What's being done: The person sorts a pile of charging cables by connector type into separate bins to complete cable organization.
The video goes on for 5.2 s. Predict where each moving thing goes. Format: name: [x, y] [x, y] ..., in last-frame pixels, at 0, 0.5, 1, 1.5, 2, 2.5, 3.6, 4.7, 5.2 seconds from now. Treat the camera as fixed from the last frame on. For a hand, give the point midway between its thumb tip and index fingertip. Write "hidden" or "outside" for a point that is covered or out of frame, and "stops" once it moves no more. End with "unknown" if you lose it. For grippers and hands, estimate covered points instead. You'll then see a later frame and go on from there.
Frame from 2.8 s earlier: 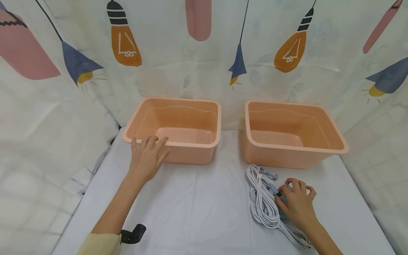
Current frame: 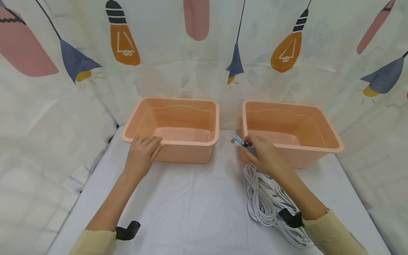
small light-blue cable with black tie: [245, 145] [233, 134] [223, 126] [212, 119] [202, 114] hidden hidden hidden hidden
right hand: [239, 147] [227, 135] [216, 128] [206, 121] [195, 116] [196, 116] [224, 138] [253, 163] [258, 169]

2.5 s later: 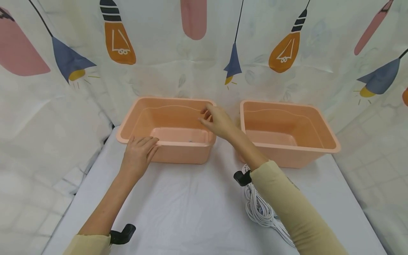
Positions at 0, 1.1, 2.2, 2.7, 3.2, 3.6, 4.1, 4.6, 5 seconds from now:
right hand: [193, 116] [222, 140] [251, 164] [256, 169] [256, 172] [255, 172] [257, 173] [262, 173] [265, 172]

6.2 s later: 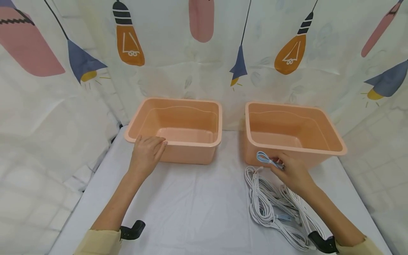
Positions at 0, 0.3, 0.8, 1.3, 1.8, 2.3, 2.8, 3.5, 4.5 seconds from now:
small light-blue cable with black tie: [270, 161] [261, 155] [245, 143] [229, 133] [213, 127] [202, 121] hidden hidden hidden
right hand: [264, 164] [256, 157] [240, 144] [223, 134] [206, 129] [197, 123] [199, 122] [222, 140] [254, 173]

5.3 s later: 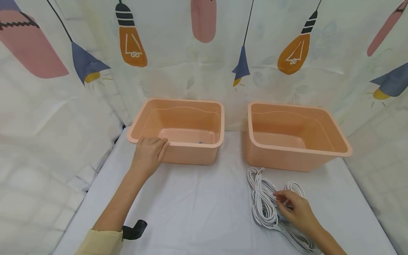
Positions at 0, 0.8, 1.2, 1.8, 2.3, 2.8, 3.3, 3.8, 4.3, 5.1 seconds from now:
small light-blue cable with black tie: hidden [286, 217] [286, 211] [286, 196] [279, 181] [268, 165] [254, 150] [244, 139] [232, 132] [216, 125]
right hand: [271, 202] [272, 219] [273, 214] [278, 198] [272, 183] [261, 167] [246, 151] [236, 140] [224, 132] [208, 125]

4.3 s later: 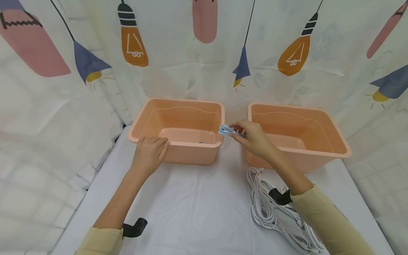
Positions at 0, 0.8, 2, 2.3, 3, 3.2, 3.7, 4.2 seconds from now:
small light-blue cable with black tie: [232, 132] [216, 124] hidden hidden hidden hidden hidden hidden
left hand: [161, 142] [161, 143] [160, 142] [161, 142] [178, 140] [184, 140] [201, 139] [217, 142]
right hand: [224, 132] [208, 125] [198, 119] [203, 120] [219, 133] [226, 136] [241, 148] [254, 159]

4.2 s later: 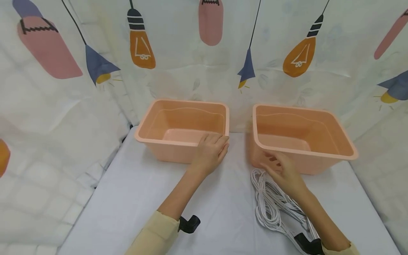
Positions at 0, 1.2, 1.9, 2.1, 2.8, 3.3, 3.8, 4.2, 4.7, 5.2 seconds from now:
large coiled white cable: hidden [312, 216] [308, 212] [308, 212] [310, 211] [312, 208] [316, 204] [321, 199] [330, 188] [337, 167]
left hand: [222, 142] [260, 142] [267, 147] [267, 148] [265, 150] stops
right hand: [258, 160] [296, 187] [300, 201] [300, 202] [300, 201] [302, 196] [306, 191] [311, 184] [319, 172] [324, 149]

